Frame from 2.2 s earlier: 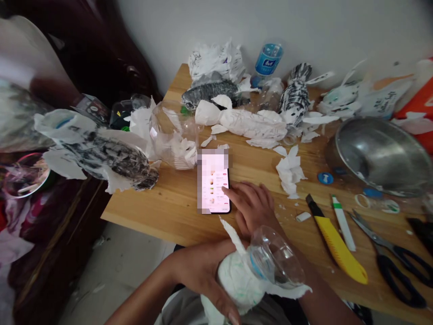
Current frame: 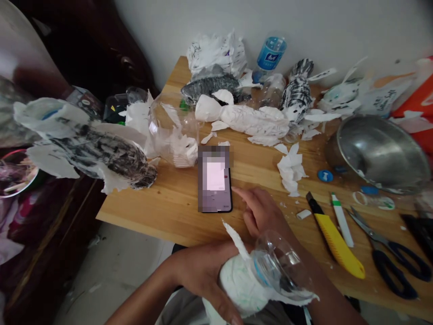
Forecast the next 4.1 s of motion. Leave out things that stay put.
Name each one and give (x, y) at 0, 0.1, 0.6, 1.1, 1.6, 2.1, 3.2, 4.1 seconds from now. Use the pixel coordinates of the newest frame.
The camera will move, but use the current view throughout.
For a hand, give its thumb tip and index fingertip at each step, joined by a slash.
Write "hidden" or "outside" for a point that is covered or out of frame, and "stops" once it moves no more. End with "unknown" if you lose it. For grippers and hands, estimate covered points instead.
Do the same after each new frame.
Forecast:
left hand: outside/(280, 276) outside/(280, 276) outside/(267, 268) outside/(269, 270) outside/(271, 261) outside/(271, 267) outside/(273, 270) outside/(281, 267)
right hand: (251, 209)/(232, 188) (251, 209)/(231, 189) (240, 197)/(224, 176) (238, 190)/(222, 171) (240, 194)/(222, 170) (237, 194)/(218, 166) (238, 189)/(211, 164) (243, 205)/(222, 193)

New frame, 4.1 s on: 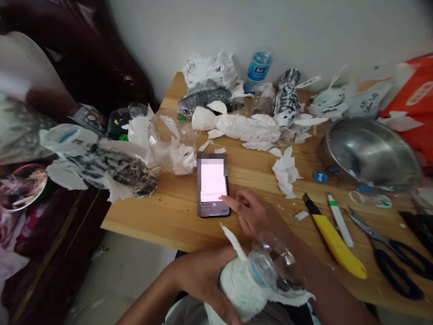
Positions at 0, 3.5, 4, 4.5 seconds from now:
white paper-covered bottle fish: (245, 286) (301, 304) (307, 275) hidden
left hand: outside/(277, 267) (335, 305)/(316, 256) (338, 320)/(319, 249) unknown

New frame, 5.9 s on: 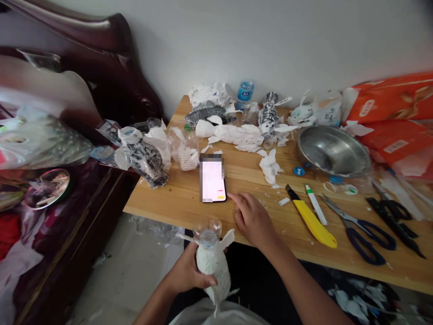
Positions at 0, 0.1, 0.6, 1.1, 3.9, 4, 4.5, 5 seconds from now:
white paper-covered bottle fish: (213, 266) (213, 264) (212, 262) (212, 263) (194, 269) (198, 273) (199, 275) (200, 266)
left hand: (213, 286)/(215, 237) (213, 286)/(217, 235) (213, 280)/(219, 238) (218, 282)/(221, 230) (181, 251)/(201, 238) (186, 254)/(205, 240) (188, 256)/(208, 241) (193, 246)/(209, 235)
right hand: (239, 208)/(228, 195) (239, 208)/(228, 194) (238, 204)/(222, 189) (238, 197)/(226, 179) (298, 281)/(279, 245) unknown

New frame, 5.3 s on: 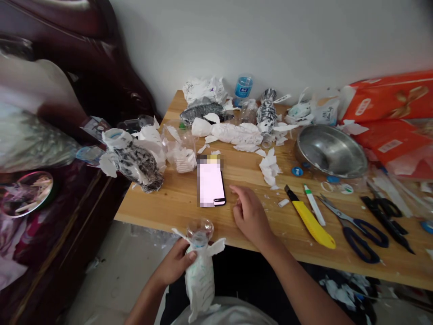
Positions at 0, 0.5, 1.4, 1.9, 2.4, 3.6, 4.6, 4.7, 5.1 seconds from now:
white paper-covered bottle fish: (200, 275) (200, 279) (200, 279) (199, 276) (199, 274) (210, 283) (216, 306) (216, 306) (216, 316)
left hand: (194, 254)/(205, 242) (190, 251)/(201, 244) (192, 250)/(204, 243) (192, 249)/(202, 244) (189, 251)/(205, 242) (203, 317)/(218, 246) (203, 316)/(212, 254) (204, 317)/(213, 260) outside/(217, 263)
right hand: (240, 206)/(228, 188) (234, 187)/(221, 171) (233, 179)/(220, 162) (198, 158)/(201, 151) (219, 156)/(218, 154) (230, 221)/(213, 208) (235, 211)/(231, 192) (234, 209)/(229, 192) (218, 205)/(216, 190)

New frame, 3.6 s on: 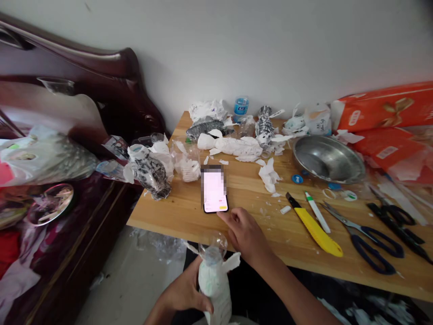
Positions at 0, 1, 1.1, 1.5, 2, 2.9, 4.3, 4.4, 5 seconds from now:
white paper-covered bottle fish: (214, 284) (221, 309) (221, 309) (221, 317) (213, 297) (214, 283) (216, 276) (216, 275) (221, 279)
left hand: (207, 313)/(222, 250) (207, 314)/(217, 258) (209, 316)/(218, 264) outside/(221, 266) (197, 305)/(209, 252) (206, 291)/(212, 250) (211, 291)/(220, 240) (211, 290)/(221, 239) outside/(229, 249)
right hand: (234, 225)/(218, 213) (238, 215)/(233, 197) (237, 213)/(231, 197) (221, 208)/(220, 195) (224, 207)/(220, 198) (224, 186)/(223, 174) (229, 193)/(223, 180) (227, 194)/(224, 180) (226, 197)/(224, 180)

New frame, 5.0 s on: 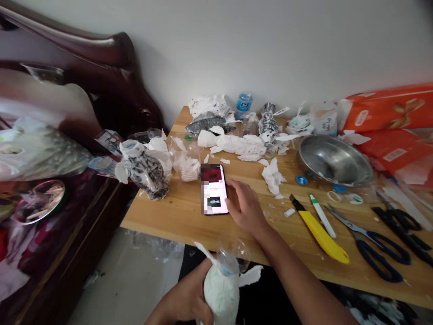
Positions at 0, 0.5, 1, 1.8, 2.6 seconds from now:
white paper-covered bottle fish: (223, 290) (221, 298) (216, 304) (217, 303) (206, 292)
left hand: outside/(231, 255) outside/(228, 263) outside/(220, 256) outside/(222, 254) (196, 314)/(214, 253)
right hand: (228, 199)/(226, 181) (240, 204)/(220, 196) (239, 202)/(220, 196) (235, 206)/(212, 201) (230, 222)/(216, 205)

